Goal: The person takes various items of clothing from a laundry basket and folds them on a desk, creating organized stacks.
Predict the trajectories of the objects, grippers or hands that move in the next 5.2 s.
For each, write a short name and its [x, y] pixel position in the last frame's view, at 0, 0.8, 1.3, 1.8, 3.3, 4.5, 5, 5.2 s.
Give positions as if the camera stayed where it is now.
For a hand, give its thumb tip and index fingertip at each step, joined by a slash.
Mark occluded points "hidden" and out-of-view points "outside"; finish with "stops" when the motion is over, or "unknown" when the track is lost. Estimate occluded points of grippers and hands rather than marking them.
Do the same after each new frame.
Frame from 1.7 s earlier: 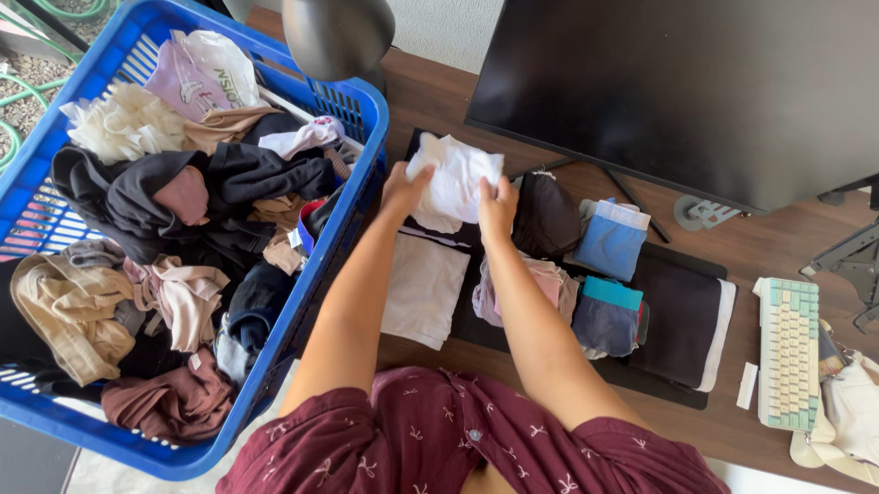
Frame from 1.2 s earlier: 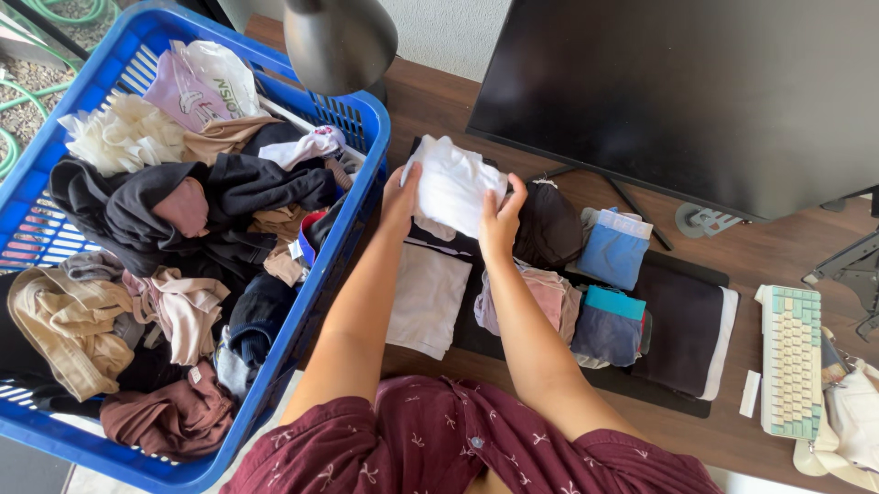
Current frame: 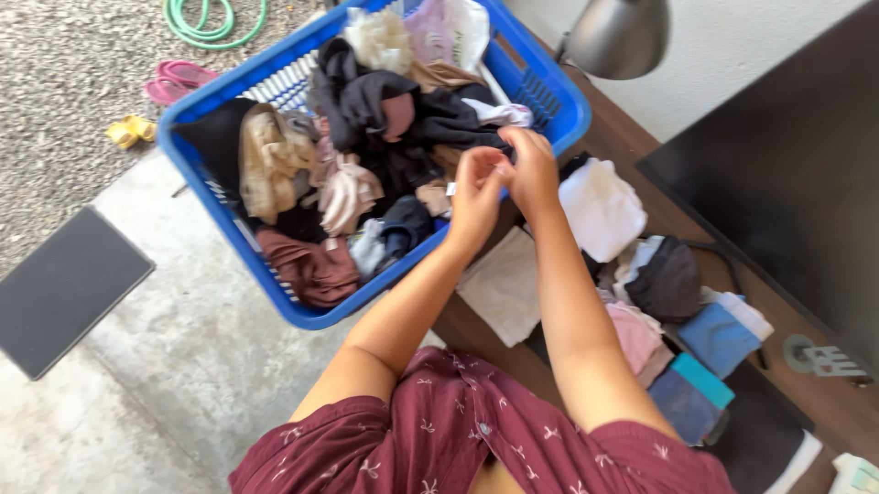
black shorts: [453, 121] [399, 94] [387, 86] [407, 92] [667, 457] [754, 449] [807, 435] [786, 424]
left hand: [507, 168]/[502, 153] [387, 105]/[390, 95] [307, 23]/[330, 21] [319, 31]/[330, 38] [604, 426]/[603, 413] [724, 429]/[722, 397] [850, 393]/[862, 365] [799, 434]/[810, 413]
right hand: [504, 157]/[506, 136] [407, 130]/[413, 61] [434, 72]/[471, 7] [484, 87]/[489, 70] outside [789, 493]/[804, 479] [767, 455]/[774, 450] [754, 453]/[742, 441]

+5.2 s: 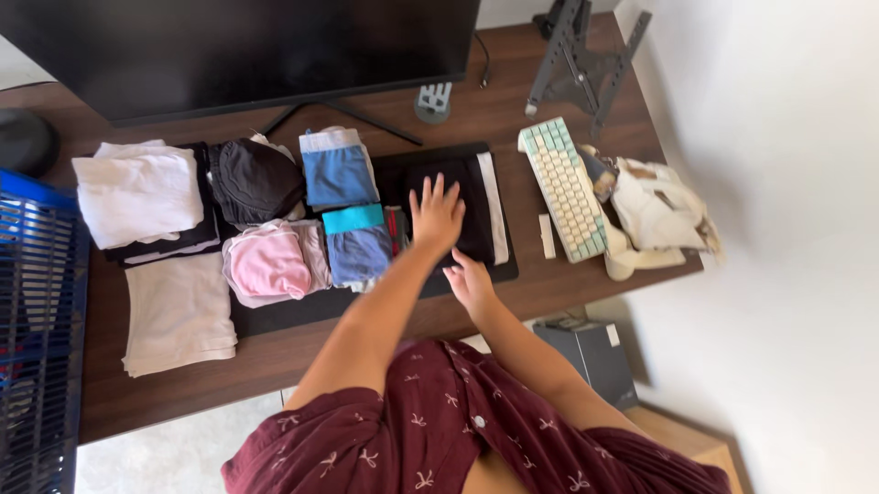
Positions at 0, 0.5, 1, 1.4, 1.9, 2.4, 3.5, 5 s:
black shorts: [446, 209] [449, 241] [258, 448] stops
left hand: [460, 205]/[453, 183] [451, 221]/[433, 182] outside outside outside outside outside outside
right hand: [455, 248]/[454, 243] [486, 207]/[502, 200] outside outside outside outside outside outside

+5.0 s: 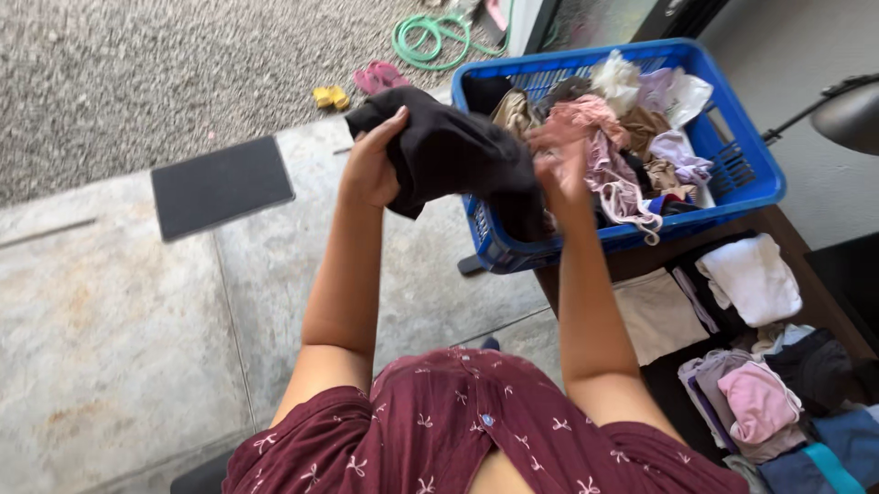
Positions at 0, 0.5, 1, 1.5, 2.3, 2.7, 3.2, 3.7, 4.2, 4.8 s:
charcoal black shorts: [453, 151] [561, 170] [680, 311] [765, 459] outside [810, 491] outside outside outside [677, 473]
left hand: [398, 112]/[411, 107] [575, 144]/[615, 153] [715, 322]/[679, 228] [730, 375]/[762, 376] outside [816, 462]/[870, 427] outside/[706, 488] [743, 493]/[748, 474] [734, 472]/[724, 450] [648, 442]/[652, 415]
right hand: [533, 164]/[568, 118] [555, 231]/[603, 180] [737, 321]/[748, 302] outside outside/[878, 481] outside outside outside outside outside

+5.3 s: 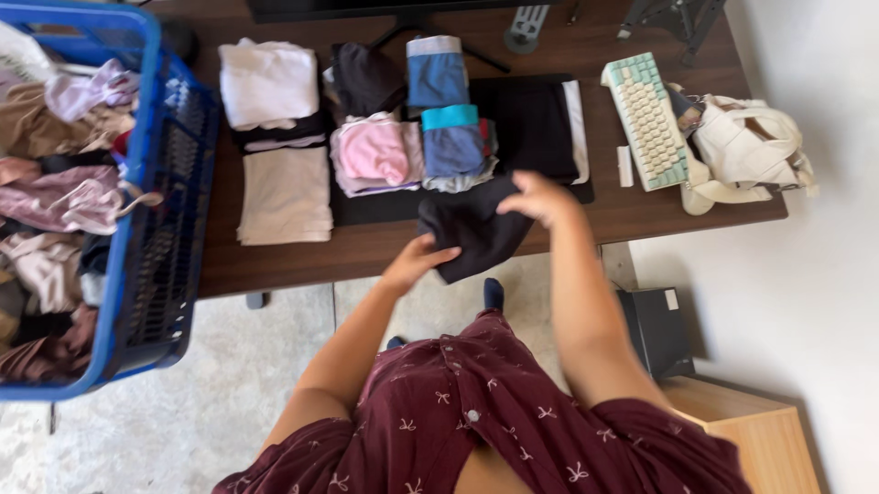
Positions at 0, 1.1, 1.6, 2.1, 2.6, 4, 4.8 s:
charcoal black shorts: [474, 228] [556, 126] [553, 127] [523, 156] stops
dusty pink camisole: [62, 200] [62, 200] [62, 200] [62, 200] [55, 197] [25, 208] [75, 218]
left hand: [453, 254]/[446, 245] [571, 174]/[564, 139] [552, 194]/[545, 157] [260, 213]/[222, 188] [76, 292]/[41, 284] outside outside
right hand: [502, 204]/[509, 192] [580, 127]/[601, 112] [550, 144]/[558, 117] [276, 194]/[264, 159] [51, 233]/[34, 216] outside outside

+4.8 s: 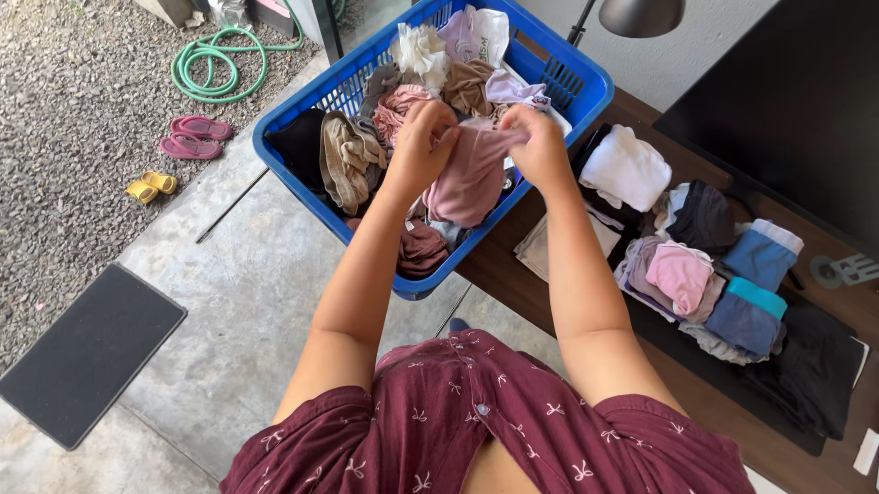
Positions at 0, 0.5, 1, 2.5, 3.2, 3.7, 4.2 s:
dusty pink camisole: [470, 174] [463, 170] [494, 171] [519, 155] [680, 298] [712, 283] [638, 327]
left hand: [453, 135]/[447, 126] [455, 122]/[461, 127] [506, 147]/[522, 133] [523, 139]/[532, 103] [531, 251]/[525, 242] [578, 242]/[585, 225] [609, 243]/[608, 236]
right hand: [509, 144]/[503, 135] [473, 209]/[483, 195] [503, 159]/[512, 135] [557, 93]/[564, 87] outside outside outside

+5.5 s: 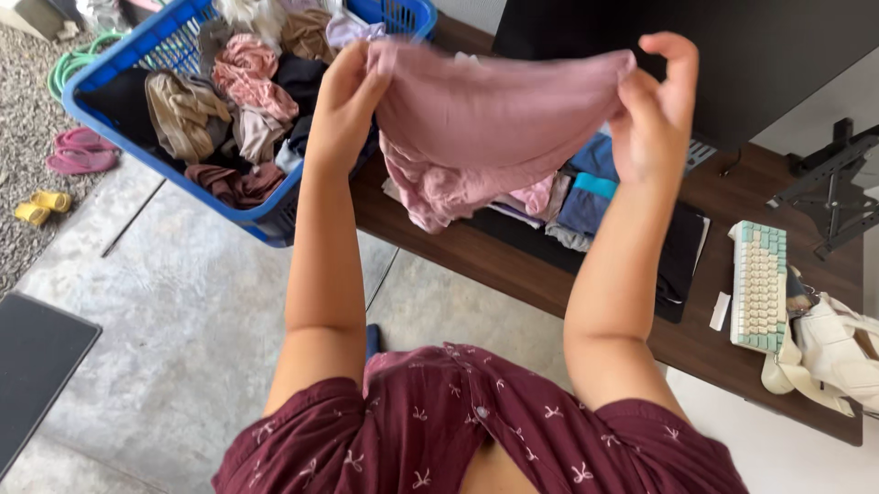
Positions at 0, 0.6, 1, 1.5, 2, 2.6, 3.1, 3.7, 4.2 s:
dusty pink camisole: [488, 126] [500, 29] [444, 200] [451, 173] [457, 172] [448, 212] [469, 149] [460, 179] [483, 125]
left hand: [382, 76]/[388, 70] [382, 7]/outside [388, 176]/[388, 185] [423, 161]/[395, 143] [427, 184]/[429, 186] [425, 206]/[423, 212] [428, 161]/[431, 147] [428, 178]/[425, 165] [443, 87]/[477, 118]
right hand: [621, 83]/[645, 52] [615, 38]/[641, 0] [517, 218]/[518, 198] [483, 171]/[502, 150] [486, 189]/[488, 194] [473, 218]/[474, 217] [505, 181]/[506, 165] [448, 207]/[452, 171] [508, 112]/[502, 110]

